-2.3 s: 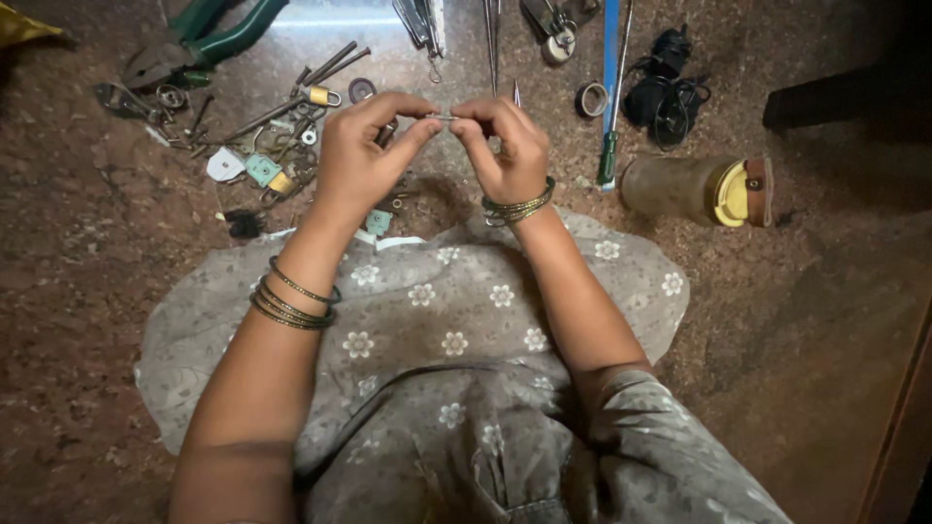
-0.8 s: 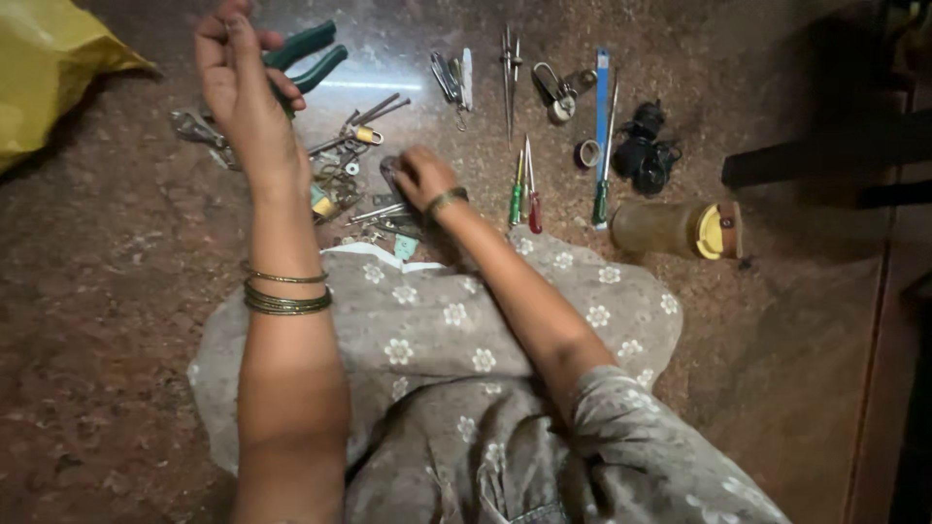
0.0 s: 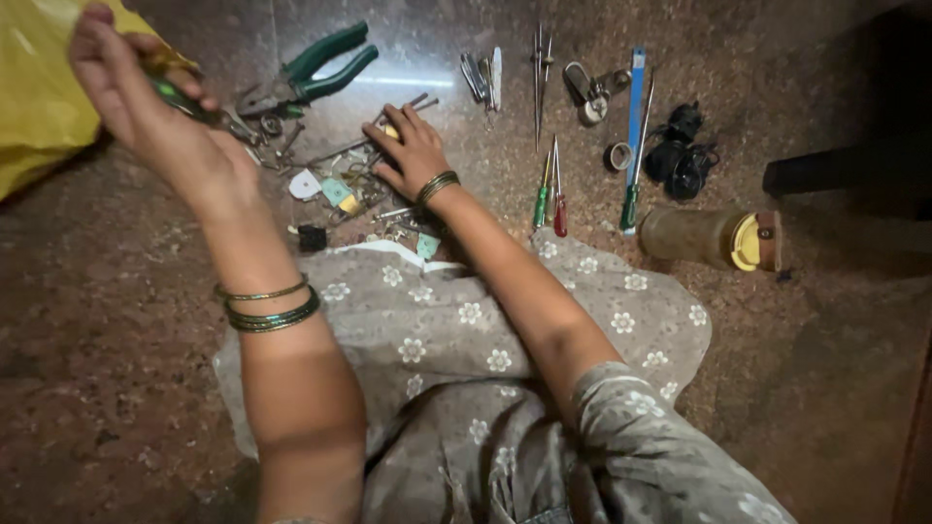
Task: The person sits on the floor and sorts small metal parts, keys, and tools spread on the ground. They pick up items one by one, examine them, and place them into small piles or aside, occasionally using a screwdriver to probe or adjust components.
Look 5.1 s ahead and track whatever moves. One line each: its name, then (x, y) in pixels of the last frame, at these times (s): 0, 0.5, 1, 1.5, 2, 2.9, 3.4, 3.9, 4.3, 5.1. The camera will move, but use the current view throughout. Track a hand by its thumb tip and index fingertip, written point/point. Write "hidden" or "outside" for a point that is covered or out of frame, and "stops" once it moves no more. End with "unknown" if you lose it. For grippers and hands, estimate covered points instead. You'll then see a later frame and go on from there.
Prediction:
green screwdriver handle: (178, 99) (184, 102) (178, 115) (185, 118) (192, 109) hidden hidden hidden (286, 113) (319, 124)
key with teal head: (427, 246) (427, 246) (427, 246) (427, 246) (427, 246) (427, 246) (427, 246) (427, 246) (427, 246) (433, 224)
key with teal head: (335, 191) (335, 191) (335, 191) (335, 191) (336, 178) (331, 164) stops
key with white head: (304, 185) (304, 185) (304, 185) (304, 185) (301, 158) (282, 143) stops
small black block: (312, 237) (312, 237) (312, 237) (312, 237) (312, 183) (307, 158) stops
small brass padlock: (349, 204) (349, 204) (349, 204) (349, 204) (352, 190) (345, 184) stops
left hand: (94, 32)/(107, 14) (119, 64)/(113, 35) (120, 78)/(92, 46) (127, 85)/(105, 52) (133, 70)/(142, 56) unknown
right hand: (377, 165)/(369, 126) (389, 279)/(375, 272) (362, 288)/(340, 281) (337, 283)/(313, 277) (344, 223)/(308, 199) (398, 316)/(404, 313) (380, 315)/(381, 305) (402, 303)/(403, 298) (433, 240)/(433, 224) (435, 224)/(432, 211)

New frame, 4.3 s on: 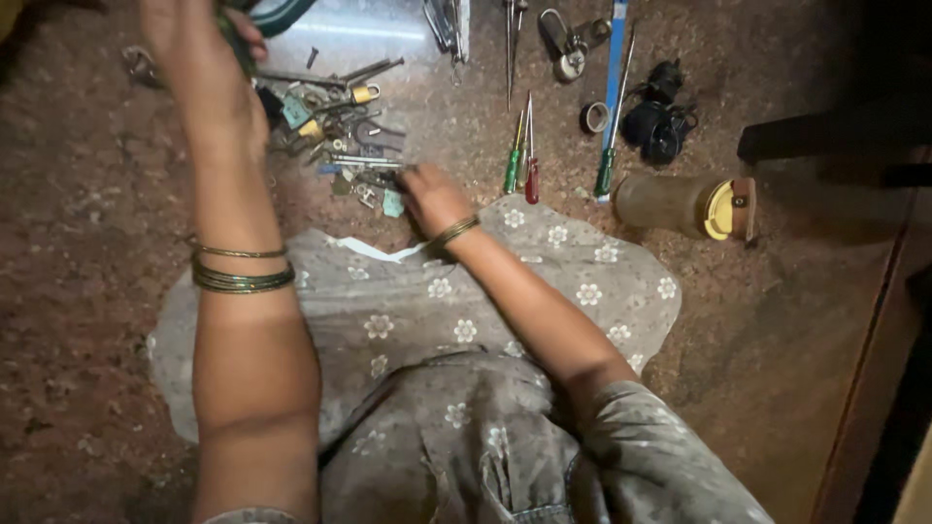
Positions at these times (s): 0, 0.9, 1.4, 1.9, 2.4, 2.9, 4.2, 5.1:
green screwdriver handle: (236, 44) (275, 59) (279, 60) (277, 61) (276, 62) (194, 41) outside outside
key with teal head: (393, 204) (407, 182) (361, 196) (361, 196) (361, 196) (361, 196) hidden hidden
key with white head: (232, 79) (232, 79) (232, 79) (232, 79) (232, 79) (232, 79) (232, 79) (210, 45)
left hand: outside outside outside outside/(252, 2) outside/(253, 2) outside/(162, 2) outside outside
right hand: (406, 201)/(406, 184) (408, 183)/(404, 170) (454, 152)/(466, 128) (403, 181)/(409, 164) (405, 174)/(408, 170) (393, 159)/(393, 142) (331, 136)/(318, 118) (269, 105)/(237, 67)

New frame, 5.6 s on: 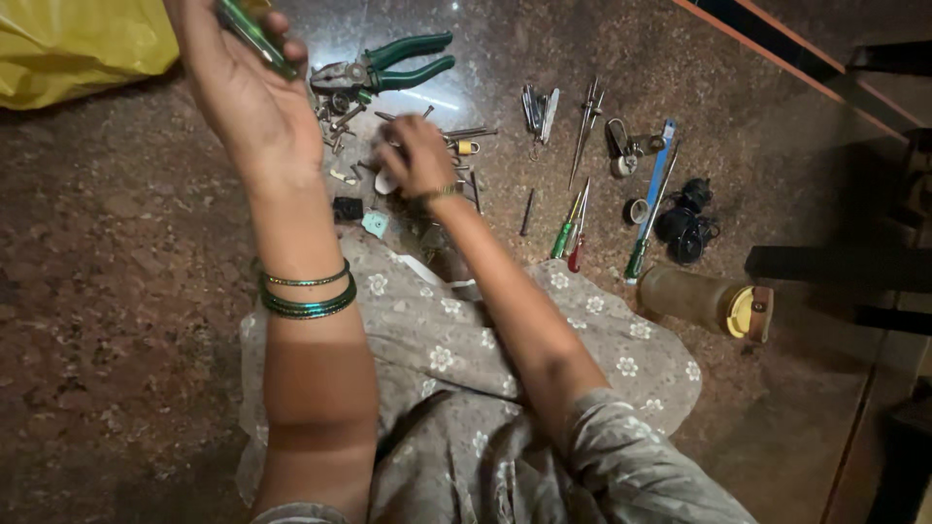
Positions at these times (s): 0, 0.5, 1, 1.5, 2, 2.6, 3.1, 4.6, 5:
green screwdriver handle: (256, 39) (264, 31) (304, 45) (497, 149) (517, 212) (526, 219) (547, 206) (534, 195) (535, 192)
orange screwdriver shaft: hidden (354, 92) (359, 102) (563, 192) (549, 239) (544, 255) (567, 246) (568, 228) (560, 228)
green-handled pliers: (379, 68) (391, 47) (401, 74) stops
left hand: outside outside outside (495, 104)/(491, 93) (509, 172)/(514, 168) (511, 191)/(511, 182) (548, 207)/(542, 180) (552, 214)/(545, 190) (552, 212)/(548, 189)
right hand: (382, 153)/(387, 131) (407, 66)/(403, 44) (376, 109)/(380, 91) (541, 194)/(551, 177) (530, 237)/(545, 226) (519, 242)/(541, 237) (546, 234)/(559, 230) (579, 227)/(579, 229) (571, 227)/(567, 232)

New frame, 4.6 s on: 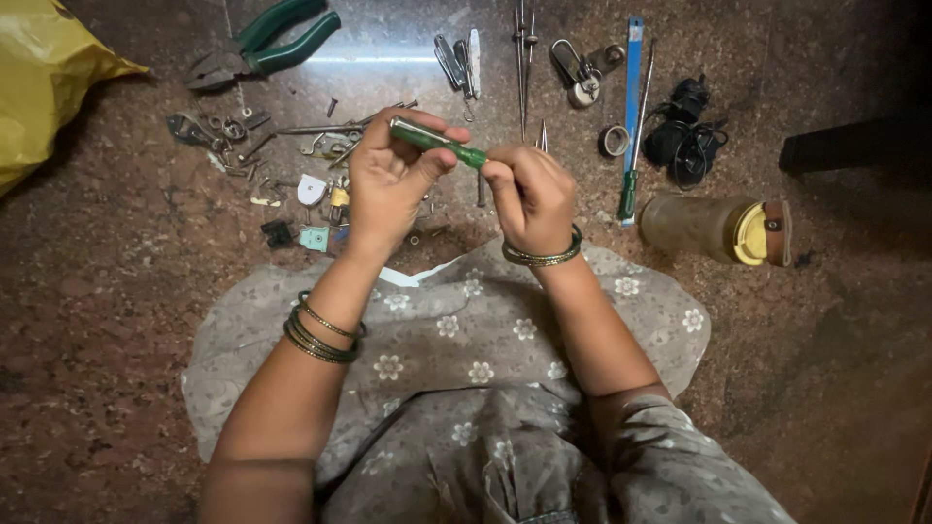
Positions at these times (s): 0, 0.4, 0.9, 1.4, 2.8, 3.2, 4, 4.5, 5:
green screwdriver handle: (422, 137) (426, 133) (425, 131) (425, 127) (436, 101) (448, 44) (576, 143) (561, 147) (561, 147)
orange screwdriver shaft: (482, 163) (482, 164) (481, 162) (479, 163) hidden hidden hidden (562, 187) (558, 191)
left hand: (450, 153)/(436, 127) (450, 152)/(441, 124) (446, 148)/(438, 124) (446, 146)/(439, 125) (446, 123)/(414, 57) (364, 35)/outside (390, 38)/(370, 4) (384, 48)/(366, 15) (317, 37)/(293, 2)
right hand: (487, 160)/(491, 162) (485, 161)/(486, 166) (471, 167)/(488, 164) (470, 167)/(487, 162) (453, 129)/(456, 121) (456, 69)/(463, 68) (577, 150)/(585, 152) (573, 156)/(573, 157) (583, 150)/(583, 143)

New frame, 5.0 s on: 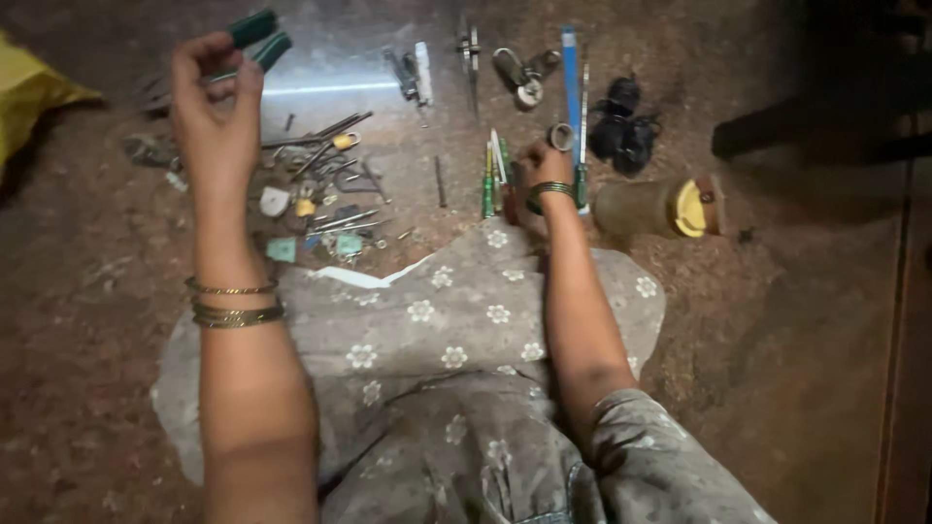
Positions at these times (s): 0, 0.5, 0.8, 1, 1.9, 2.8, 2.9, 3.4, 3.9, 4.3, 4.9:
long pointed iron spike: (299, 141) (299, 141) (299, 141) (299, 141) hidden (226, 84) (235, 83) (267, 94) (224, 108) (251, 102) (319, 120)
dark iron nail: (338, 125) (338, 125) (338, 125) (338, 125) (338, 125) (351, 157) (364, 140) (291, 111) hidden hidden hidden
dark iron nail: (351, 125) (351, 125) (351, 125) (351, 125) (351, 125) (351, 125) (351, 125) (351, 125) (327, 149) (370, 137) (362, 167)
left hand: (249, 68)/(223, 38) (208, 54)/(166, 32) (184, 47)/(134, 25) (167, 44)/(129, 31) (281, 70)/(254, 50) (161, 64)/(231, 38) (173, 62)/(244, 38) (234, 76)/(274, 75) (176, 68)/(189, 50) (245, 75)/(259, 66) (348, 114)/(368, 110)
right hand: (524, 159)/(524, 153) (381, 192)/(379, 168) (350, 203)/(347, 177) (337, 175)/(336, 146) (384, 133)/(387, 120) (377, 158)/(385, 154) (382, 150)/(385, 147) (354, 115)/(349, 106) (354, 153)/(355, 147) (380, 161)/(375, 155) (394, 178)/(377, 164)

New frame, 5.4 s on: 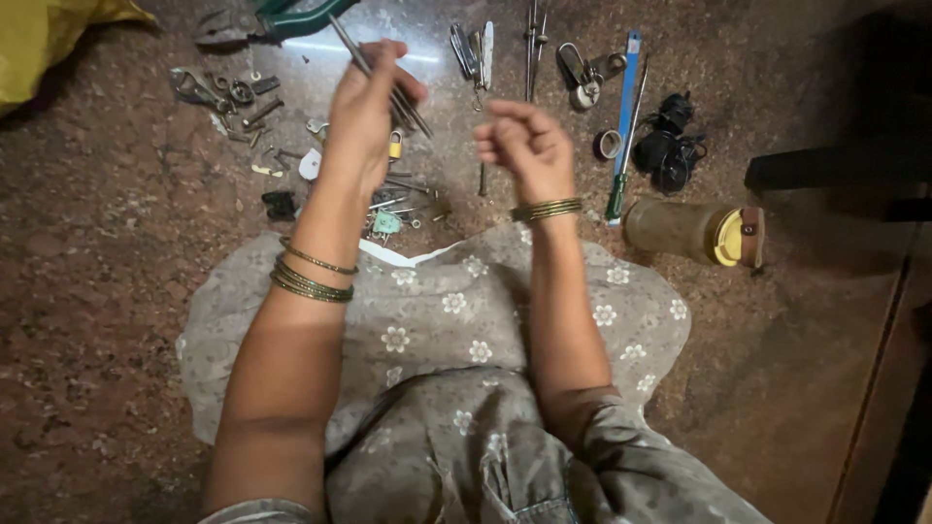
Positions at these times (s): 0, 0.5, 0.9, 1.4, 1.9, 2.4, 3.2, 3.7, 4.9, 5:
dark iron nail: (484, 178) (479, 154) (491, 106) (473, 139) (491, 140) (490, 151) (496, 158) stops
long pointed iron spike: (376, 73) (389, 70) (425, 90) (463, 124) (488, 137) (478, 151) (479, 159) stops
dark iron nail: (402, 105) (403, 94) (438, 110) (468, 133) (488, 139) (483, 149) (488, 162) stops
dark iron nail: (412, 112) (412, 104) (446, 122) (471, 137) (489, 139) (486, 150) (491, 161) stops
left hand: (386, 41)/(406, 45) (363, 32)/(410, 40) (401, 60)/(453, 76) (449, 92)/(483, 100) (467, 111)/(495, 109) (394, 52)/(412, 48) (341, 12)/(358, 5) (317, 32)/(313, 21) (208, 181)/(197, 176) (215, 163)/(195, 160)
right hand: (505, 124)/(496, 109) (480, 167)/(493, 164) (494, 133)/(492, 122) (466, 147)/(467, 140) (466, 153)/(461, 150) (469, 167)/(482, 171) (501, 171)/(508, 167) (471, 186)/(482, 179) (442, 210)/(439, 199) (439, 211)/(436, 201)

